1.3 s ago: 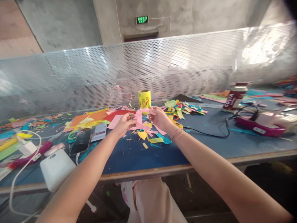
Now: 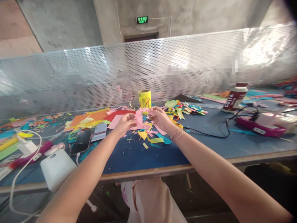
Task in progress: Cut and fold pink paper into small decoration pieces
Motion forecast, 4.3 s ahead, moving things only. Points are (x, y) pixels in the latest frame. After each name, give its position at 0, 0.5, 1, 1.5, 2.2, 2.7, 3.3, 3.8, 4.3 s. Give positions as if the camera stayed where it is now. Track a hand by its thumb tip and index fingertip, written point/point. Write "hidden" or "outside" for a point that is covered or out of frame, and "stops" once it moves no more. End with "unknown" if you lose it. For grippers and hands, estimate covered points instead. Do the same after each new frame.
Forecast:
pink cut-paper decoration: (140, 117) (139, 115) (131, 111) (128, 111) (129, 104) (132, 131) (135, 134) (132, 137) (132, 137)
yellow glue gun: (176, 123) (176, 123) (176, 123) (176, 123) (176, 123) (163, 121) (167, 119) (197, 114) (225, 110)
left hand: (138, 121)/(135, 116) (137, 120)/(134, 116) (130, 117)/(127, 115) (128, 115)/(124, 114) (127, 113)/(124, 110) (129, 134)/(130, 131) (136, 125)/(137, 125) (133, 124)/(134, 125) (132, 125)/(133, 126)
right hand: (150, 110)/(153, 111) (151, 109)/(152, 109) (153, 118)/(151, 117) (151, 125)/(146, 125) (162, 105)/(164, 108) (166, 130)/(165, 127) (173, 133)/(174, 130) unknown

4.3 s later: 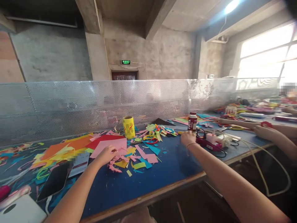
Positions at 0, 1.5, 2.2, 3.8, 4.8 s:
small pink paper rectangle: (152, 159) hidden (117, 143) (109, 141) (110, 142)
scissors with red and yellow handles: (151, 140) (151, 140) (151, 140) hidden (152, 126)
left hand: (116, 151)/(117, 152) (117, 154)/(118, 156) (118, 145)/(117, 146) (111, 143)/(109, 140) (111, 142)/(108, 141)

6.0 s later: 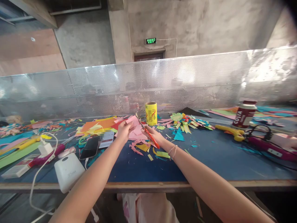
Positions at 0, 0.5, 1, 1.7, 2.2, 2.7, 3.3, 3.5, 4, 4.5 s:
small pink paper rectangle: (133, 122) (133, 122) (133, 122) (135, 123) (135, 123) (137, 123) (144, 127) stops
scissors with red and yellow handles: (148, 134) (148, 133) (148, 133) (149, 133) (153, 132) (163, 133) (176, 135) stops
left hand: (134, 122)/(130, 123) (134, 122)/(129, 124) (134, 122)/(131, 122) (137, 123)/(133, 124) (136, 123)/(134, 123) (137, 124)/(135, 123) (142, 129)/(141, 127) stops
right hand: (142, 131)/(143, 133) (141, 130)/(143, 134) (141, 130)/(144, 134) (142, 130)/(144, 132) (147, 126)/(149, 127) unknown

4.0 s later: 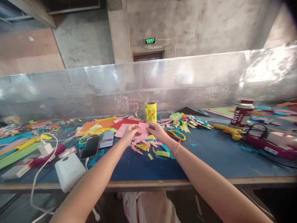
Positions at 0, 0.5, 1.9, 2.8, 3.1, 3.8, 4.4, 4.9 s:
right hand: (146, 128)/(145, 127) (148, 127)/(143, 125) (147, 131)/(137, 126) (146, 126)/(145, 127) (145, 126)/(146, 128) (144, 129)/(143, 127) (145, 126)/(143, 125) (144, 126)/(144, 129)

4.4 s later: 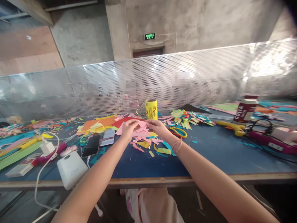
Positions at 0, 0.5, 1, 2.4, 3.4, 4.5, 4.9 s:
left hand: (140, 121)/(139, 121) (141, 122)/(140, 121) (139, 121)/(140, 123) (142, 122)/(140, 123) (140, 121)/(140, 122) (143, 124)/(144, 126) (143, 125)/(142, 127)
right hand: (146, 124)/(144, 123) (145, 124)/(145, 126) (145, 125)/(144, 125) (146, 122)/(146, 124) (147, 121)/(147, 124) (146, 124)/(149, 129) (144, 126)/(146, 129)

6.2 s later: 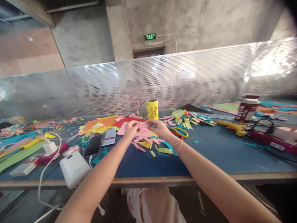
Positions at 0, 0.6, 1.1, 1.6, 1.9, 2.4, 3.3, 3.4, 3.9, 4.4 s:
left hand: (141, 123)/(141, 126) (141, 122)/(141, 126) (144, 124)/(145, 125) (145, 126)/(145, 125) (144, 126)/(144, 125) (145, 126)/(145, 126) (142, 124)/(142, 126) (142, 124)/(142, 126) (143, 124)/(141, 127) (147, 127)/(145, 125)
right hand: (147, 127)/(145, 123) (149, 126)/(146, 124) (149, 124)/(146, 123) (149, 122)/(148, 123) (147, 122)/(149, 126) (147, 124)/(148, 126) (150, 128)/(144, 126) (149, 127)/(144, 127) (148, 129)/(143, 126) (150, 126)/(149, 128)

